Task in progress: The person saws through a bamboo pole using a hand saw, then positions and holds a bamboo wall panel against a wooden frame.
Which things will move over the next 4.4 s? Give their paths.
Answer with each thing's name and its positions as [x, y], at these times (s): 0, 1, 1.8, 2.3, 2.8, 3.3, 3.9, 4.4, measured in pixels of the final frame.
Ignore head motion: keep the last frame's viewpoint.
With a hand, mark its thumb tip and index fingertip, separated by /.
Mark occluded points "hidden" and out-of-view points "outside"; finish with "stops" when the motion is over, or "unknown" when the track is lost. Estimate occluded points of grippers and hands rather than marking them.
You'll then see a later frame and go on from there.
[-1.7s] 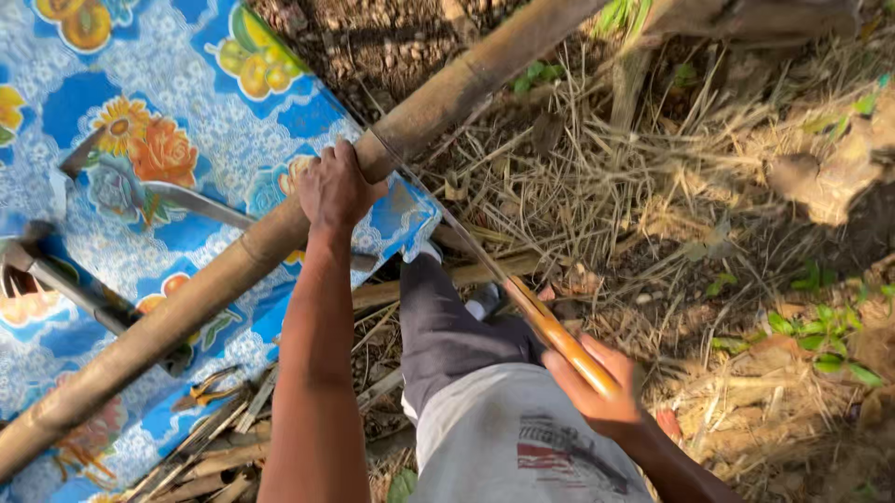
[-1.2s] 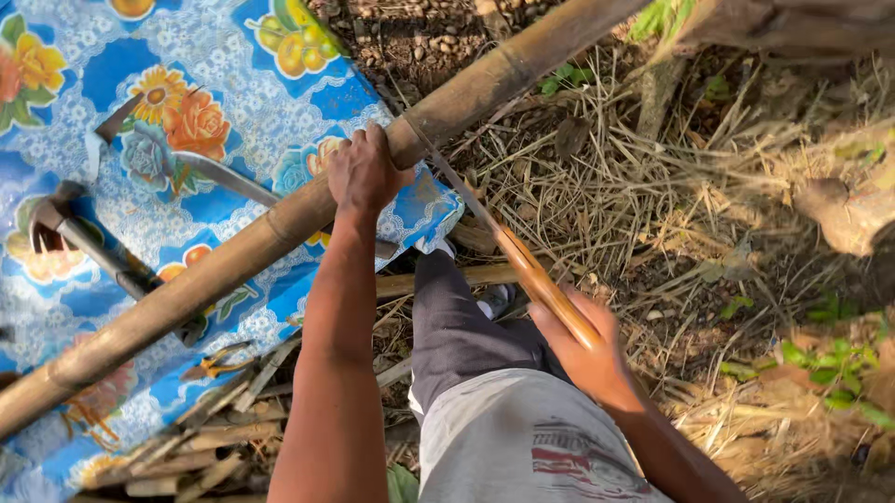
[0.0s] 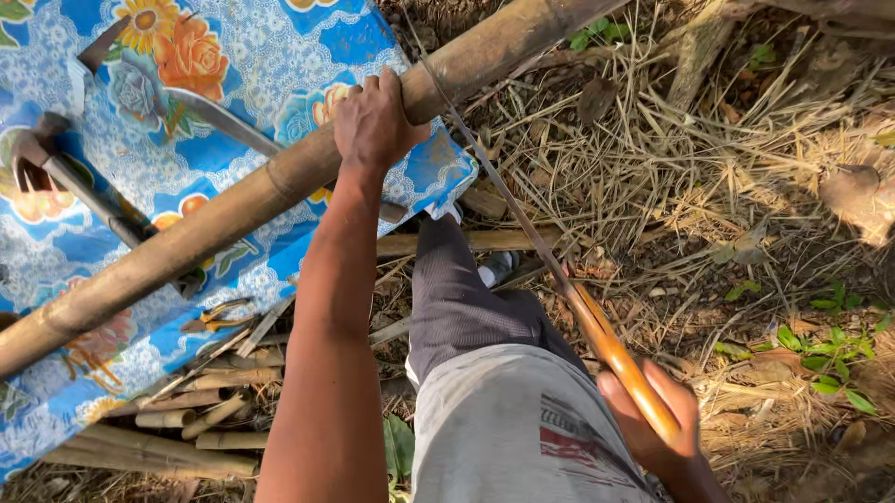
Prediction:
hand saw with orange wooden handle: [559, 272] [484, 151] [572, 301] [561, 285] [517, 214] [488, 152] [496, 165] [480, 133]
right hand: [573, 335]/[576, 313] [515, 247]/[539, 260] [599, 389]/[602, 358] [600, 395]/[603, 364] [553, 316]/[558, 302] [521, 245]/[536, 251] [523, 258]/[547, 272] [509, 225]/[525, 235]

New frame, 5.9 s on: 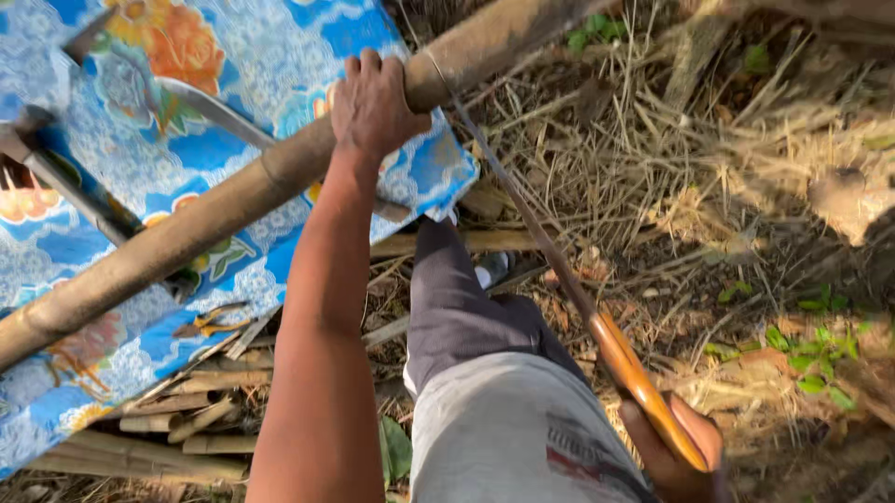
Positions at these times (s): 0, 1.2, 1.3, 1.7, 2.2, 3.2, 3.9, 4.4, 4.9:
hand saw with orange wooden handle: [579, 299] [592, 294] [563, 248] [582, 285] [535, 207] [473, 106] [473, 96] [476, 119] [566, 249]
long bamboo pole: [308, 154] [305, 151] [304, 151] [306, 147] [305, 145] [305, 150] [309, 142] [308, 152] [313, 136]
right hand: [592, 341]/[597, 324] [626, 390]/[635, 362] [595, 338]/[602, 312] [624, 394]/[633, 358] [569, 306]/[569, 284] [503, 197]/[514, 202] [494, 188]/[507, 190] [509, 204]/[519, 208] [605, 348]/[606, 329]

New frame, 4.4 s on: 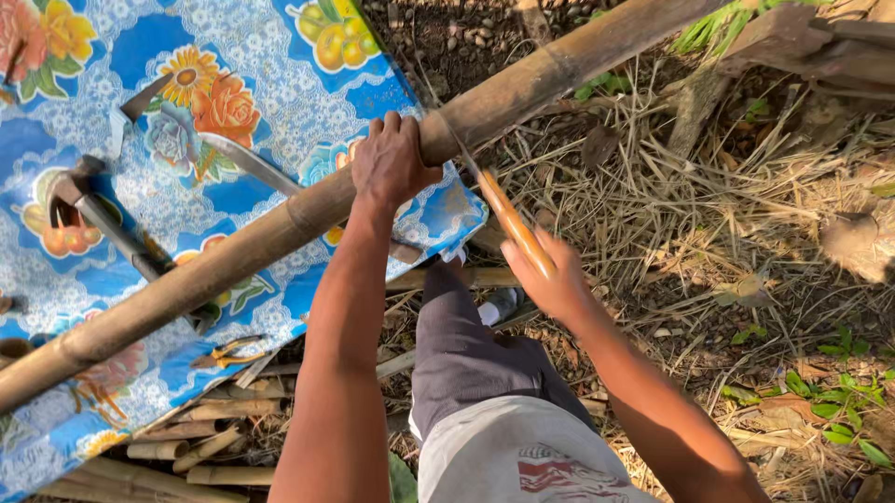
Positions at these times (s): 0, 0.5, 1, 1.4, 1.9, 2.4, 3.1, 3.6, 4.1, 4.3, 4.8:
hand saw with orange wooden handle: [481, 176] [563, 297] [567, 333] [475, 161] [506, 205] [573, 317] [549, 281] [572, 334] [490, 197] [569, 336] [515, 231]
right hand: [510, 253]/[520, 256] [601, 396]/[603, 377] [601, 435]/[604, 417] [498, 250]/[515, 255] [533, 280]/[542, 288] [603, 406]/[611, 376] [579, 366]/[582, 351] [611, 430]/[612, 402] [514, 276]/[524, 279] [606, 433]/[611, 412] [539, 319]/[552, 321]

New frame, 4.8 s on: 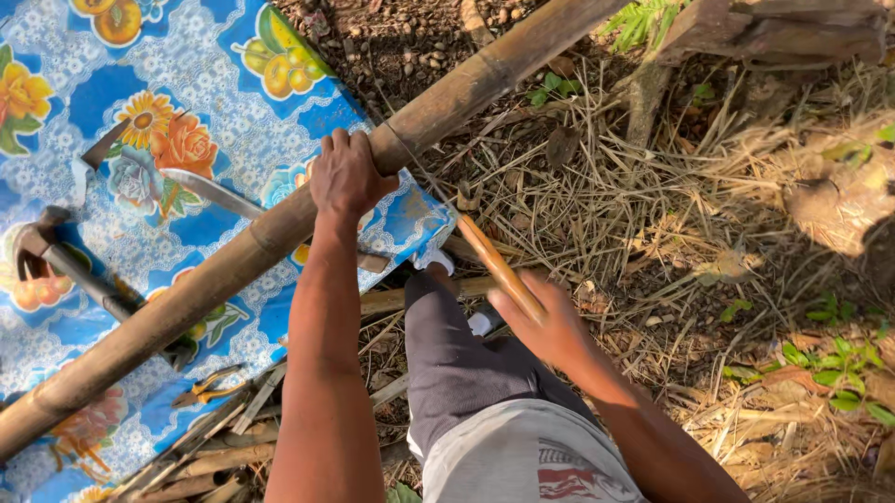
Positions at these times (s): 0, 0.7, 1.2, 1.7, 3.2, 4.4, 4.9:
hand saw with orange wooden handle: [460, 219] [523, 315] [503, 271] [464, 219] [526, 261] [445, 183] [423, 153]
left hand: [389, 180]/[361, 150] [392, 186]/[362, 151] [386, 171]/[355, 137] [386, 168]/[357, 133] [381, 167]/[355, 142] stops
right hand: [495, 300]/[510, 301] [557, 401]/[572, 404] [543, 374]/[557, 377] [503, 313]/[515, 318] [582, 355]/[584, 348] [490, 261]/[502, 270] [470, 227]/[482, 239]

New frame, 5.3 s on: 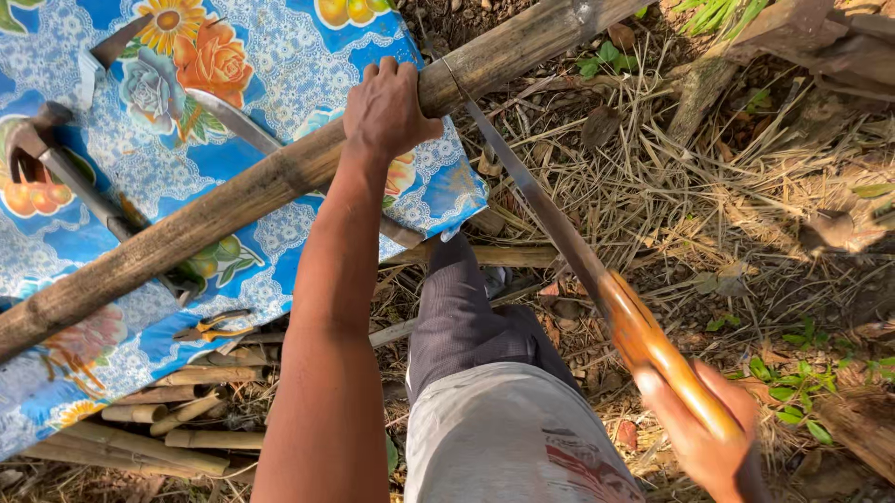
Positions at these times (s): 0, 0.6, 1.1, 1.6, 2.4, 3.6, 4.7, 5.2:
hand saw with orange wooden handle: [598, 279] [504, 140] [504, 158] [587, 292] [674, 249] [538, 230] [556, 233] [546, 216]
long bamboo pole: [319, 156] [331, 171] [327, 164] [328, 179] [325, 160] [321, 139] stops
left hand: [433, 128]/[408, 92] [434, 135]/[413, 92] [428, 136]/[408, 101] [434, 130]/[413, 96] [440, 137]/[414, 90] [451, 64]/[396, 81] [405, 58]/[396, 78] [403, 51]/[396, 76]
right hand: [642, 375]/[646, 354] [532, 218]/[533, 209] [532, 247]/[534, 243] [630, 391]/[632, 386] [680, 363]/[677, 353] [567, 318]/[584, 327] [580, 314]/[586, 299] [567, 297]/[573, 290]

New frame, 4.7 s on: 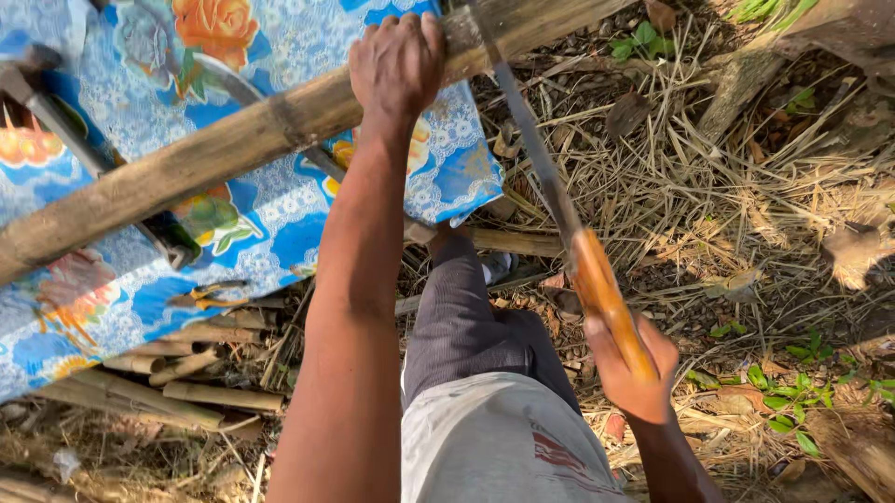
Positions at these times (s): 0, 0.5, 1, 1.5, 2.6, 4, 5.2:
hand saw with orange wooden handle: [572, 231] [564, 210] [527, 121] [562, 199] [542, 177] [575, 258] [522, 104]
left hand: [424, 19]/[412, 41] [423, 11]/[412, 39] [437, 20]/[413, 31] [435, 74]/[405, 26] [428, 84]/[406, 36] [434, 86]/[405, 30] [439, 88]/[409, 28]
right hand: [590, 319]/[597, 304] [578, 300]/[584, 292] [543, 219]/[551, 221] [580, 293]/[586, 286] [556, 263]/[557, 257] [587, 342]/[597, 322] [538, 215]/[545, 221]

